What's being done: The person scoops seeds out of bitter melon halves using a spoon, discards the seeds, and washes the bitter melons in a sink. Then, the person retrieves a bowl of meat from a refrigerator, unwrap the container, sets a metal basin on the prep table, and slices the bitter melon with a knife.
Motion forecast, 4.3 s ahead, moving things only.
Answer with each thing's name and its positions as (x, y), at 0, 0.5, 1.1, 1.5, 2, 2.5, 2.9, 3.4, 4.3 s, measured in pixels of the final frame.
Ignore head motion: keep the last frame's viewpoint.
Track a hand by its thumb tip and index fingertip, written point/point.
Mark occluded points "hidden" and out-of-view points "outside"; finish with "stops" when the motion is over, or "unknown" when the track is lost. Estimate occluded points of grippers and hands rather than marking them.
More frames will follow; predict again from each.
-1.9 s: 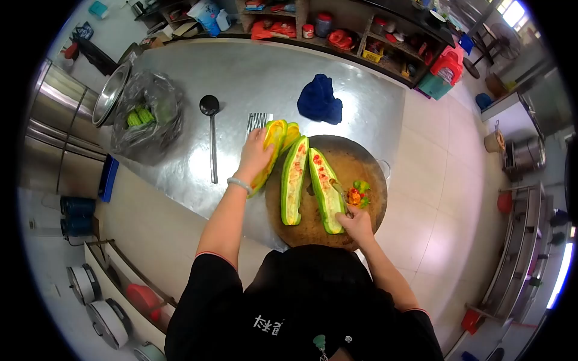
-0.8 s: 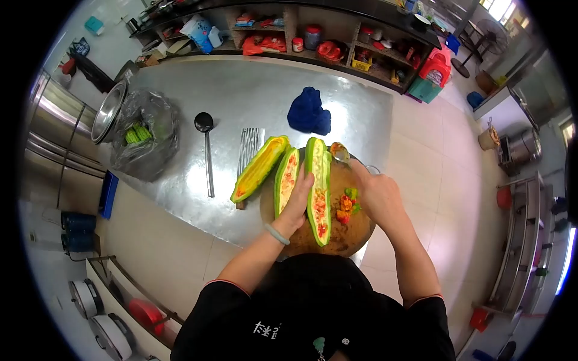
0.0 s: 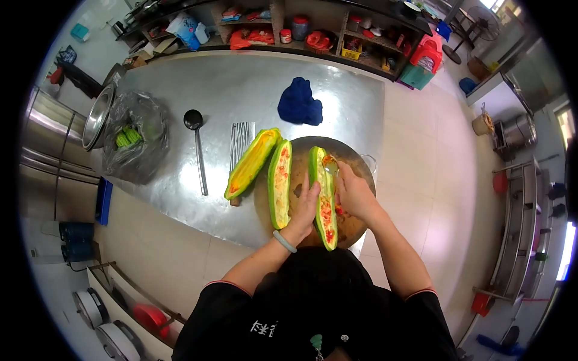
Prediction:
green bitter melon half: (323, 198) (324, 202) (330, 199) (325, 201) (329, 207) (329, 202) (329, 207) (304, 164) (229, 194)
small metal spoon: (336, 171) (335, 174) (344, 209) (351, 178) (342, 201) (342, 240) (337, 244) (359, 224) (355, 204)
left hand: (318, 183)/(314, 170) (325, 189)/(316, 174) (330, 180)/(333, 168) (322, 184)/(328, 176) (329, 189)/(333, 176) (333, 186)/(337, 174) (337, 195)/(333, 183) (305, 145)/(300, 136) (215, 181)/(221, 176)
right hand: (339, 177)/(339, 163) (339, 188)/(340, 176) (351, 224)/(347, 206) (353, 189)/(350, 176) (351, 218)/(350, 201) (354, 251)/(347, 238) (347, 254)/(343, 244) (359, 237)/(363, 241) (354, 207)/(350, 197)

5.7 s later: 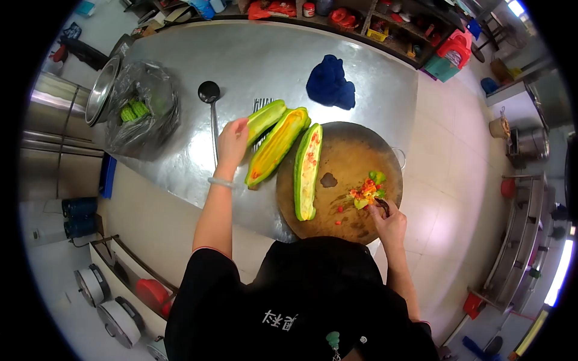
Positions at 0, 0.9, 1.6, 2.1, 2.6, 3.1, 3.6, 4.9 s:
green bitter melon half: (262, 120) (246, 123) stops
green bitter melon half: (307, 171) (307, 171) (307, 171) (307, 171) (304, 171) (336, 189) (338, 187) (356, 216)
small metal spoon: (381, 205) (286, 176) (265, 169) (357, 197) (386, 196) (395, 200) (377, 214) (374, 208)
left hand: (245, 127)/(246, 121) (252, 185)/(254, 181) (252, 183)/(255, 179) (255, 195)/(252, 190) (297, 196)/(290, 183) (305, 174)/(307, 159) (336, 168)/(353, 166) (355, 198)/(358, 183)
right hand: (373, 208)/(381, 206) (299, 185)/(292, 179) (265, 173)/(267, 171) (361, 198)/(357, 192) (382, 202)/(385, 189) (383, 214)/(369, 193) (365, 225)/(365, 220) (374, 214)/(377, 213)

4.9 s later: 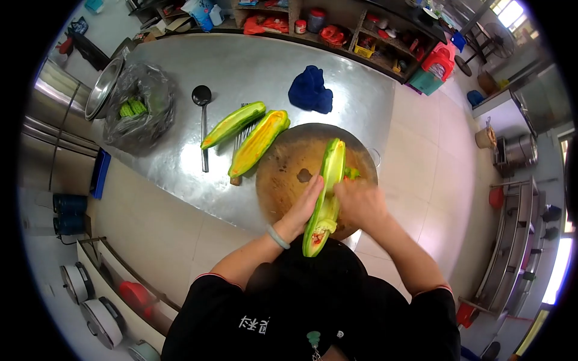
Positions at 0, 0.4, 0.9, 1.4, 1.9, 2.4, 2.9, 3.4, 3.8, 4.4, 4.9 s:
green bitter melon half: (325, 198) (313, 199) (319, 199) (287, 165) (296, 161) (221, 141) (238, 135) (226, 143) stops
small metal spoon: (343, 191) (333, 220) (335, 233) (349, 200) (336, 204) (356, 185) (328, 182) (302, 171) stops
pile of red melon seeds and pulp: (351, 175) (351, 175) (351, 175) (351, 175) (351, 175) (351, 175) (351, 175) (351, 175) (330, 196) (322, 195) (316, 197)
left hand: (322, 178)/(328, 169) (309, 180)/(311, 170) (317, 176)/(318, 170) (273, 148)/(288, 145) (293, 147)/(288, 134) (222, 129)/(218, 116) (238, 137)/(233, 121) (293, 214)/(292, 196) (319, 216)/(319, 194) (325, 203)/(321, 189) (296, 186)/(311, 190)
right hand: (342, 196)/(345, 195) (325, 224)/(328, 222) (331, 235)/(332, 233) (347, 197)/(348, 196) (324, 206)/(324, 205) (355, 185)/(355, 178) (327, 174)/(327, 166) (347, 170)/(352, 158) (325, 199)/(335, 179) (328, 212)/(324, 185) (310, 213)/(303, 193)

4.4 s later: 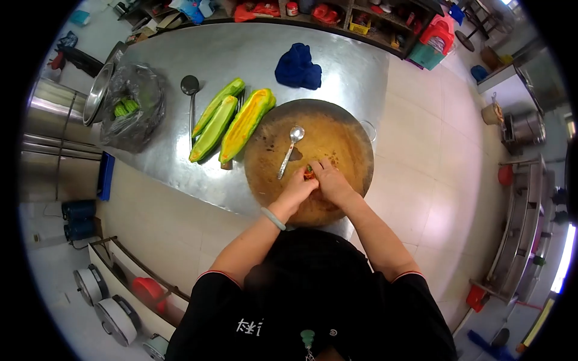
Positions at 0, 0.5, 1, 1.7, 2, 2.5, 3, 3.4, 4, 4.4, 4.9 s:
pile of red melon seeds and pulp: (311, 173) (298, 173) (266, 185) (336, 175) (418, 204) (494, 184) (524, 158) (531, 139) (512, 116) (502, 113) (502, 113)
left hand: (314, 181)/(310, 167) (280, 165)/(296, 167) (261, 168)/(266, 170) (335, 159)/(343, 165) (425, 189)/(431, 193) (507, 170)/(509, 173) (536, 149)/(537, 152) (542, 131)/(543, 133) (522, 108)/(523, 110) (513, 105)/(509, 107) (524, 104)/(522, 103)
right hand: (319, 191)/(313, 162) (291, 192)/(282, 171) (305, 171)/(303, 160) (341, 205)/(344, 192) (451, 228)/(455, 223) (508, 188)/(507, 185) (539, 161)/(539, 160) (548, 146)/(549, 143) (539, 137)/(539, 136) (532, 134)/(532, 133) (534, 128)/(534, 127)

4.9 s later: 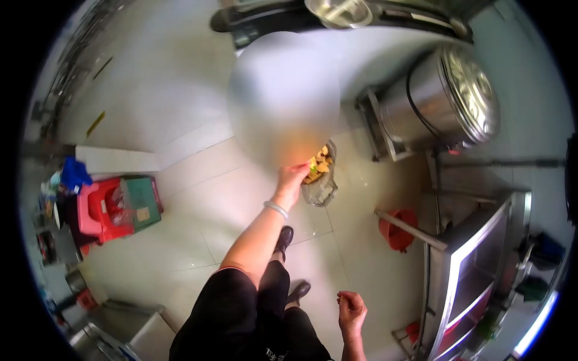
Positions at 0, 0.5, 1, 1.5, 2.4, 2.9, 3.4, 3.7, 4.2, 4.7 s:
left hand: (310, 167)/(308, 157) (237, 305)/(229, 292) outside outside outside outside outside outside outside outside
right hand: (344, 297)/(341, 295) (298, 309)/(296, 300) outside outside outside outside outside outside outside outside

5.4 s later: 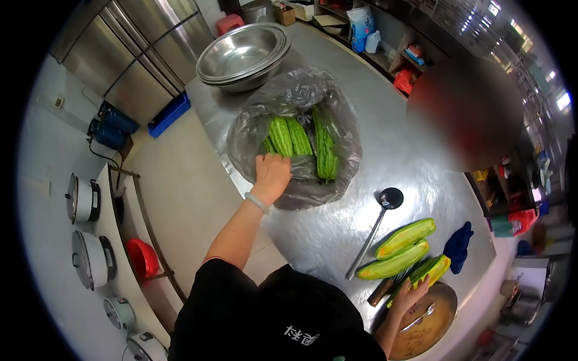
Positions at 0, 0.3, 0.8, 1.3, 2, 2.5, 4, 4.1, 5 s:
green bitter melon half: (406, 237) (406, 237) (406, 237) (406, 237) (406, 237) (406, 237) (426, 285) (440, 317) outside
green bitter melon half: (395, 262) (395, 262) (395, 262) (395, 262) (395, 262) (395, 262) (382, 310) (389, 343) outside
stacked yellowish bitter melon halves: (421, 279) (421, 280) (420, 279) (420, 279) (420, 279) (423, 282) (401, 313) (405, 335) outside
gray plastic bag of bitter melons: (295, 139) (296, 145) (295, 144) (294, 139) (292, 138) (326, 154) hidden hidden hidden
left hand: (289, 171)/(287, 164) (285, 218)/(287, 216) (296, 185)/(295, 178) (242, 136)/(239, 129) (268, 180)/(275, 180) (378, 250)/(389, 236) (401, 314)/(416, 294) (407, 348)/(422, 330) outside
right hand: (409, 282)/(429, 275) (396, 277)/(413, 268) (390, 273)/(405, 264) (391, 271)/(403, 262) (391, 270)/(404, 259) (421, 286)/(436, 285) (385, 328)/(400, 311) (387, 349)/(404, 332) outside

